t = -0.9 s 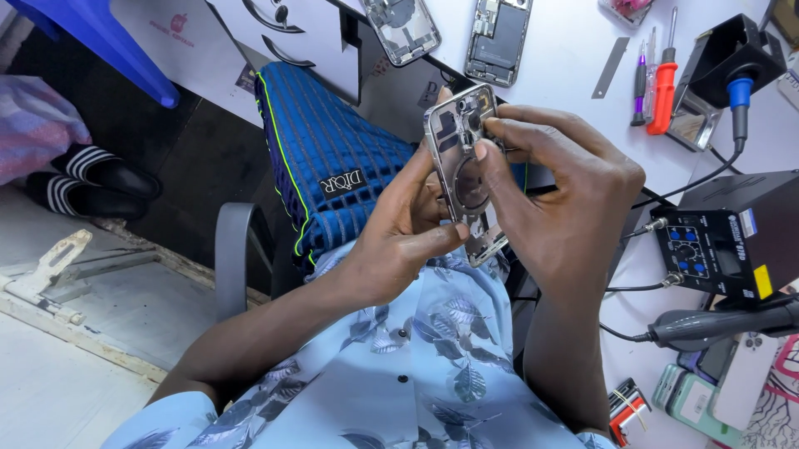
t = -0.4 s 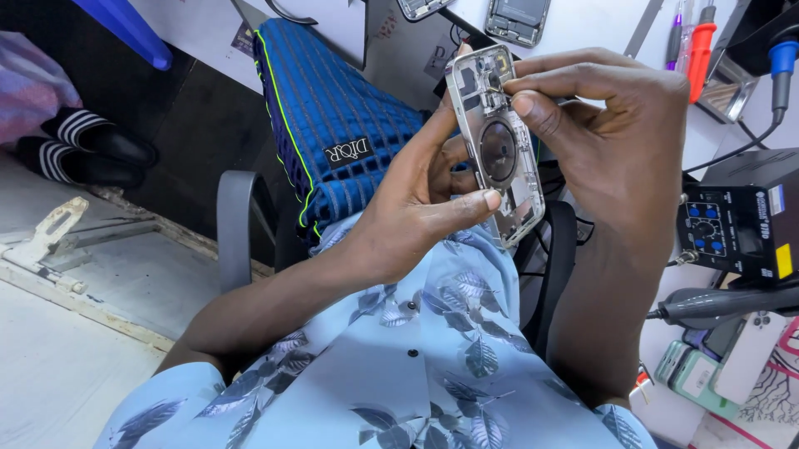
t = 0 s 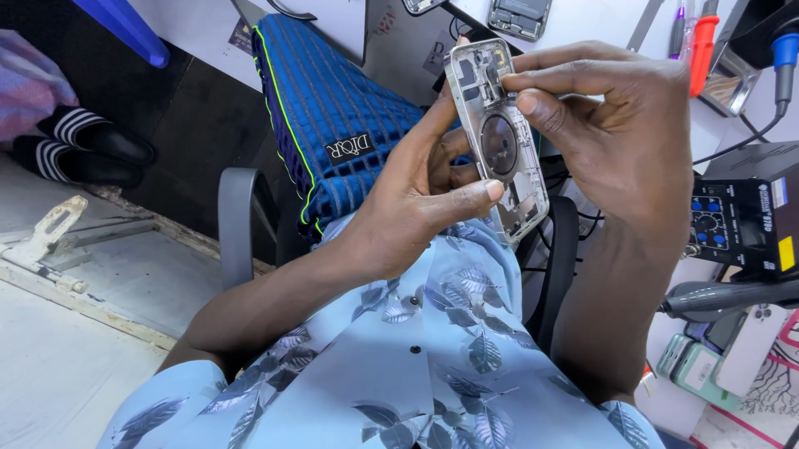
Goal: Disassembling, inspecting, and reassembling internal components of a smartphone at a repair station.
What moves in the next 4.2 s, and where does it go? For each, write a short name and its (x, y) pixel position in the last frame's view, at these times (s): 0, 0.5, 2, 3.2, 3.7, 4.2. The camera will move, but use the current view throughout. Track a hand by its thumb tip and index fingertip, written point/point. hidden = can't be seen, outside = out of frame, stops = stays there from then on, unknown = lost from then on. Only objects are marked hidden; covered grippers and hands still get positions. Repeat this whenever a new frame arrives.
white smartphone back housing: (498, 141) (491, 136) (447, 157) (473, 142) (378, 164) (388, 163)
triple-lens camera module: (493, 77) (482, 74) (456, 105) (573, 80) (598, 90) (615, 81)
left hand: (499, 183)/(476, 64) (484, 171)/(469, 63) (464, 117)/(459, 109) (401, 104)/(446, 45) (379, 93)/(421, 106) (422, 103)/(464, 107)
right hand: (510, 98)/(508, 79) (511, 109)/(501, 77) (487, 141)/(477, 133) (611, 83)/(604, 89) (640, 91)/(627, 96) (661, 82)/(643, 102)

